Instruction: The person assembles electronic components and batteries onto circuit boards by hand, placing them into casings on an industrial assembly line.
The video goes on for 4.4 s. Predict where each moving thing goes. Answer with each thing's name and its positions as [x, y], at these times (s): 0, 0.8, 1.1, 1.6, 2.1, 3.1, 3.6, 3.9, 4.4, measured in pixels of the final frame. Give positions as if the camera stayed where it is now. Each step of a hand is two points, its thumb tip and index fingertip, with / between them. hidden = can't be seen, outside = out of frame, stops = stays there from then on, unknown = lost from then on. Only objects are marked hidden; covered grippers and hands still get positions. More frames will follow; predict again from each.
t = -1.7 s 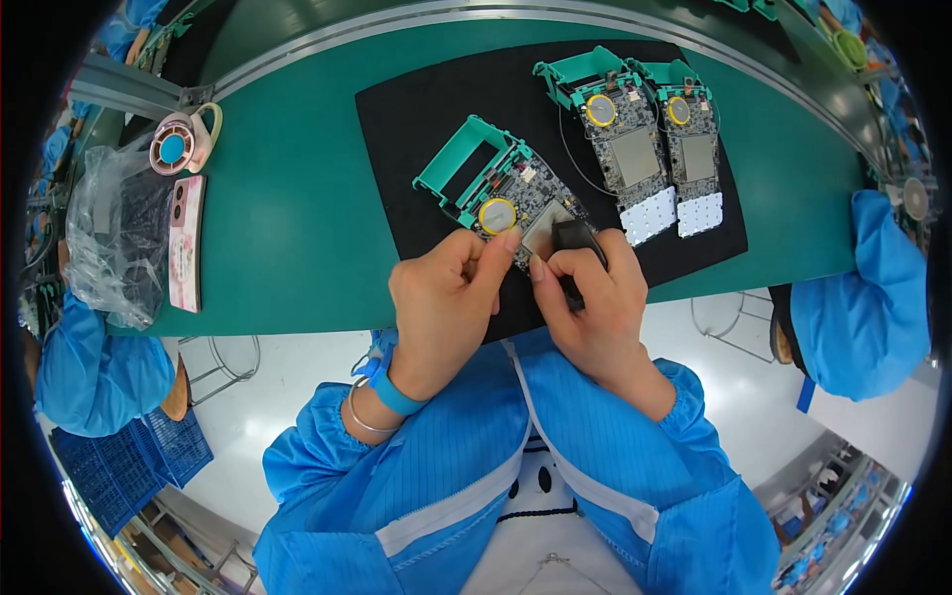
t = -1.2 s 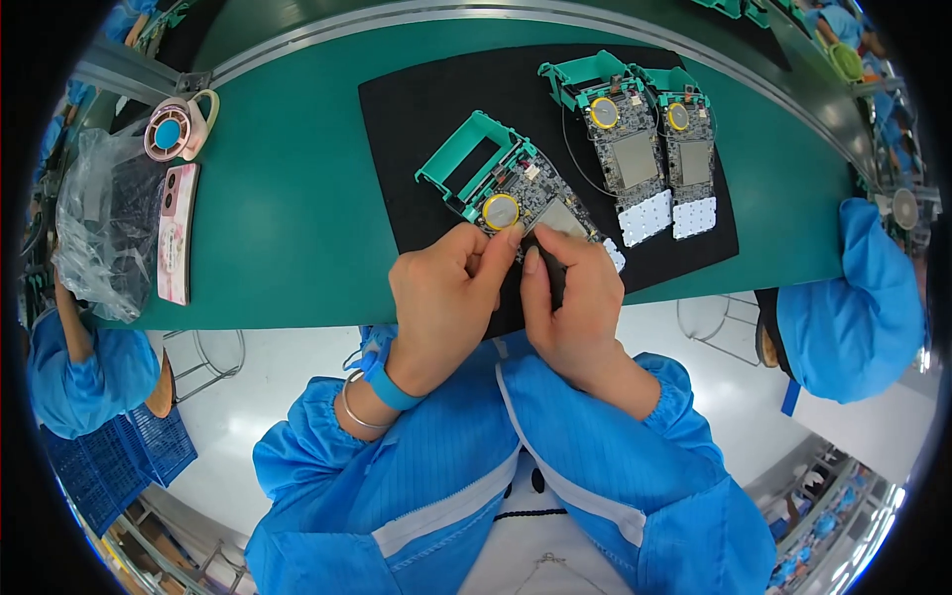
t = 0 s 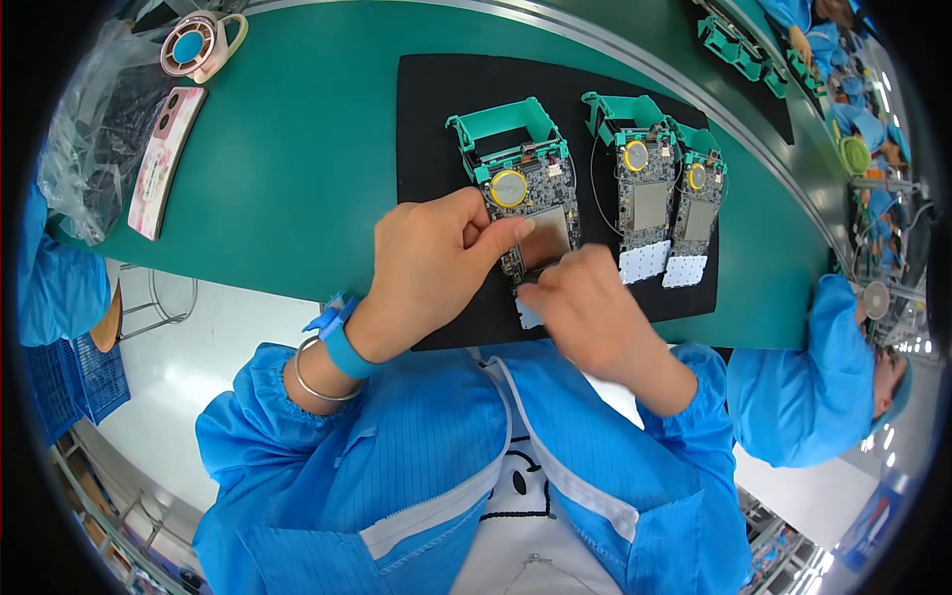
circuit board with green casing: [528, 201] [526, 196] [527, 195] [508, 219] [507, 223] [507, 223] [502, 225] [495, 212] [380, 122]
small black pressing tool: [538, 274] [552, 260] [547, 256] [613, 269] [580, 221] [573, 214] [578, 227] [735, 233] hidden
black work mat: [565, 201] [565, 201] [565, 201] [565, 201] [565, 201] [565, 201] [565, 201] [562, 199] [504, 172]
left hand: [522, 227]/[478, 244] [509, 213]/[474, 246] [509, 211]/[472, 244] [488, 237]/[450, 241] [546, 196]/[534, 167] [539, 184]/[528, 165] [525, 171]/[542, 150] [564, 349]/[592, 283] [505, 224]/[510, 179]
right hand: [547, 315]/[527, 298] [524, 259]/[538, 237] [520, 244]/[539, 227] [580, 262]/[596, 238] [566, 217]/[575, 195] [554, 200]/[561, 193] [575, 213]/[584, 199] [741, 228]/[736, 213] [647, 273]/[655, 267]

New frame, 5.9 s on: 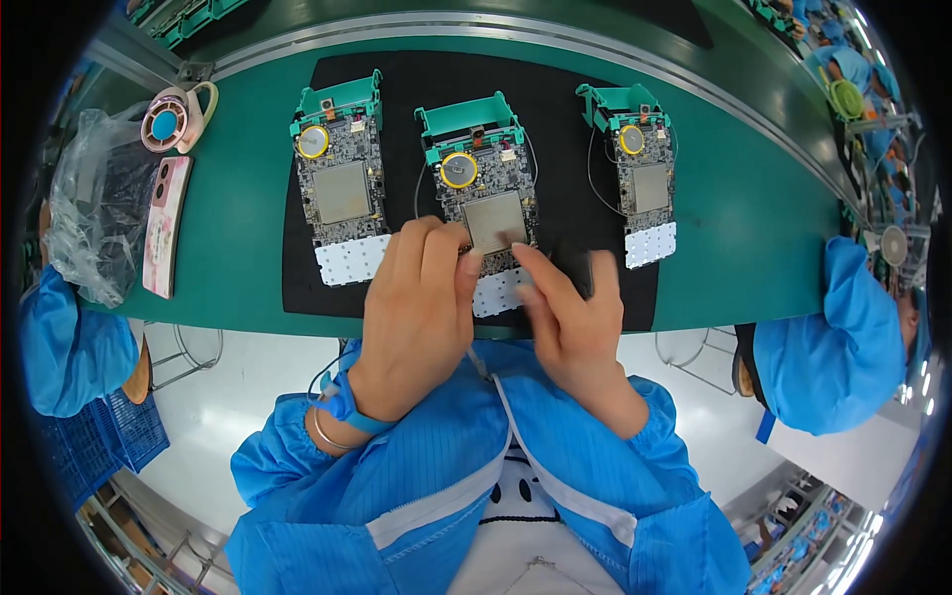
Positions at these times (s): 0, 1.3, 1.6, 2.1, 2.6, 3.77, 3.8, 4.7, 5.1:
circuit board with green casing: [485, 198] [548, 228] [544, 222] [540, 239] [534, 239] [537, 217] [534, 218] [527, 209] [528, 206]
small black pressing tool: [573, 263] [586, 225] [573, 201] [584, 226] [581, 244] [572, 216] [567, 218] [553, 223] [553, 229]
left hand: [479, 259]/[468, 250] [507, 214]/[535, 162] [505, 204]/[531, 158] [491, 221]/[531, 196] [494, 218]/[530, 200] [472, 239]/[490, 194] [470, 239]/[489, 196] [488, 235]/[486, 262] [491, 234]/[488, 261]
right hand: [523, 294]/[533, 236] [584, 236]/[574, 189] [566, 210]/[558, 165] [565, 225]/[574, 189] [567, 241]/[572, 212] [525, 243]/[546, 235] [521, 246]/[543, 237] [520, 251]/[531, 247] [527, 250]/[534, 248]

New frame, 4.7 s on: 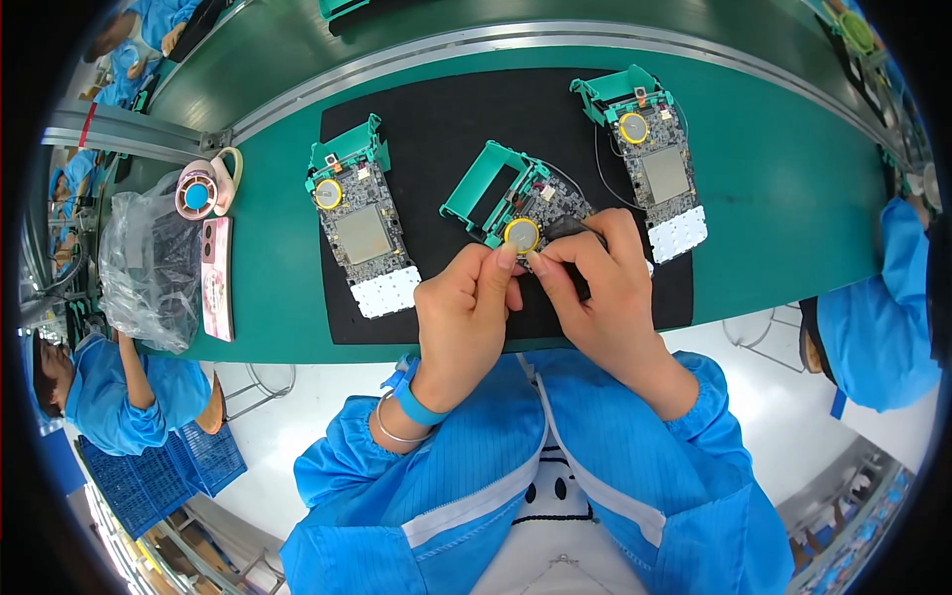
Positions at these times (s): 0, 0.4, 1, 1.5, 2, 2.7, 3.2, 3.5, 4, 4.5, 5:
small black pressing tool: [570, 231] [572, 236] [561, 275] [562, 275] [597, 246] [578, 287] [584, 283] [615, 249] [596, 267] [591, 272] [587, 266]
left hand: [508, 252]/[513, 277] [510, 251]/[515, 276] [518, 248]/[519, 273] [517, 248]/[520, 271] [516, 249]/[521, 280] [539, 254]/[526, 282] [535, 248]/[523, 278] [528, 243]/[511, 269] [539, 246]/[519, 268] stops
right hand: [542, 263]/[551, 258] [550, 260]/[555, 258] [539, 266]/[543, 245] [540, 260]/[542, 241] [562, 275]/[576, 273] [557, 277]/[561, 250] [570, 271]/[569, 245] [618, 253]/[612, 236] [612, 284]/[595, 272] [588, 285]/[576, 269] [561, 263]/[565, 243]

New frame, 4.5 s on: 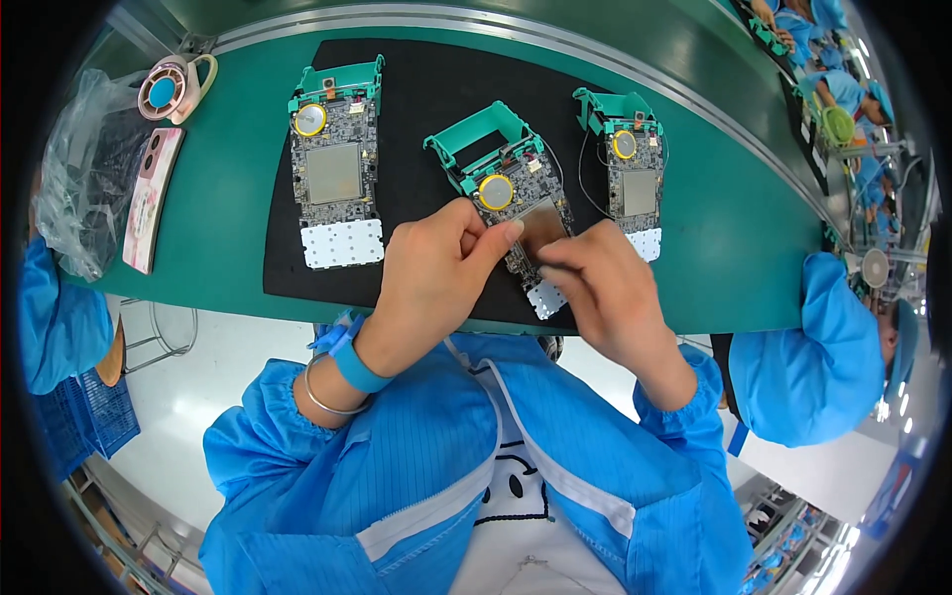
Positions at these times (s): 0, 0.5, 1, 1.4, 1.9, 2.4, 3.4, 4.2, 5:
circuit board with green casing: [519, 204] [520, 201] [504, 215] [503, 219] [508, 216] [505, 214] [409, 171] stops
circuit board with green casing: [634, 171] [634, 171] [634, 171] [634, 171] [634, 171] [634, 171] [633, 169] [556, 197] [549, 197]
small black pressing tool: [556, 265] [551, 259] [581, 255] [586, 215] [577, 212] [562, 204] [659, 197] [654, 256] [597, 276]
left hand: [511, 229]/[480, 245] [509, 227]/[479, 248] [492, 254]/[456, 276] [536, 163]/[526, 152] [530, 170]/[523, 154] [532, 168]/[516, 157] [545, 172]/[557, 141] [535, 269]/[528, 237] [547, 254]/[531, 252]
right hand: [549, 277]/[545, 258] [526, 251]/[536, 232] [554, 240]/[564, 222] [579, 202]/[579, 186] [565, 197]/[564, 183] [548, 191]/[550, 179] [663, 188]/[651, 170] [638, 236]/[642, 226] [581, 256]/[591, 242]

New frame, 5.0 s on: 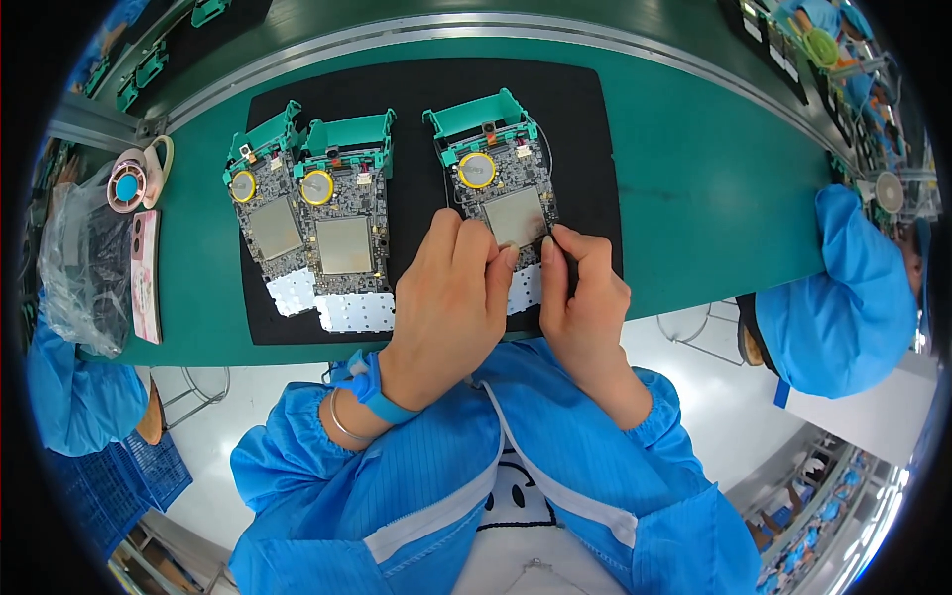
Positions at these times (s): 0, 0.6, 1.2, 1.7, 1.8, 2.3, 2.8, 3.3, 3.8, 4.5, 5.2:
circuit board with green casing: [503, 193] [527, 258] [511, 220] [526, 246] [523, 247] [518, 253] [517, 259] [510, 276] [514, 280] [496, 237] [544, 221]
small black pressing tool: [568, 268] [598, 282] [546, 209] [623, 218] [585, 238] [551, 217] [563, 235] [559, 263] [563, 274] [516, 277] [581, 214]
left hand: [507, 255]/[487, 258] [442, 255]/[492, 170] [469, 257]/[517, 170] [485, 245]/[508, 193] [484, 244]/[506, 192] [481, 235]/[503, 193] [482, 234]/[501, 216] [477, 242]/[496, 228] [514, 272]/[499, 236] [472, 266]/[500, 181] [491, 255]/[509, 210]
right hand: [547, 250]/[554, 233] [560, 321]/[565, 264] [507, 237]/[514, 200] [583, 227]/[573, 182] [581, 244]/[576, 183] [542, 222]/[536, 185] [542, 236]/[549, 207] [530, 263]/[542, 244] [530, 265]/[540, 252] [516, 307]/[510, 297] [532, 253]/[554, 243]

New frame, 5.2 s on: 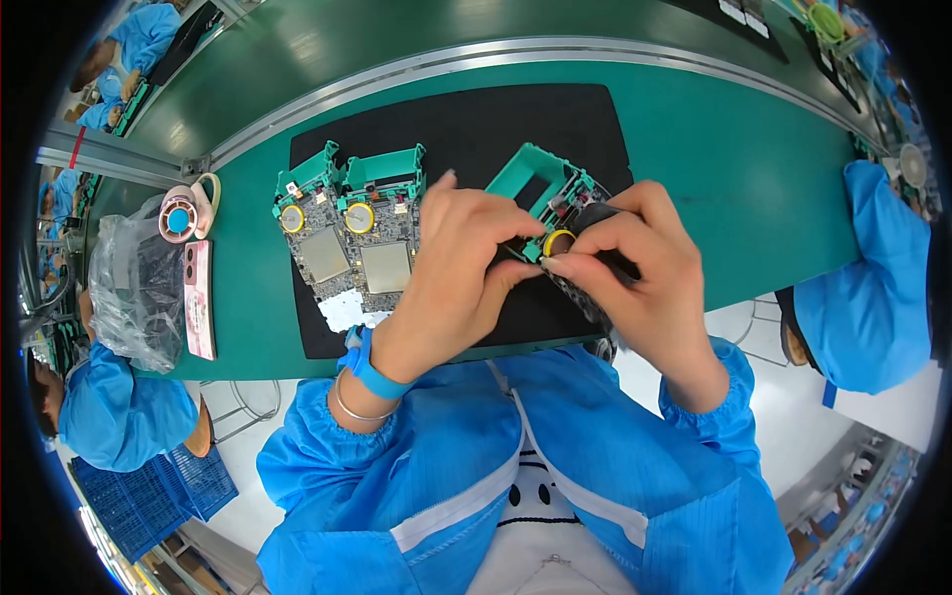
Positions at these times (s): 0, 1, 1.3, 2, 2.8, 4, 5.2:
circuit board with green casing: [570, 235] [563, 233] [563, 232] [563, 226] [558, 229] [549, 238] [557, 237]
small black pressing tool: [601, 226] [593, 241] [596, 272] [579, 287] [610, 254] [611, 274] [609, 286]
left hand: [522, 270]/[533, 228] [532, 263]/[536, 289] [534, 265]/[536, 287] [535, 262]/[535, 285] [539, 261]/[540, 298] [532, 262]/[523, 293] [552, 263]/[531, 286]
right hand: [558, 266]/[578, 256] [561, 270]/[571, 263] [571, 269]/[578, 252] [554, 271]/[561, 252] [571, 284]/[590, 279] [604, 281]/[599, 255] [603, 296]/[598, 275]

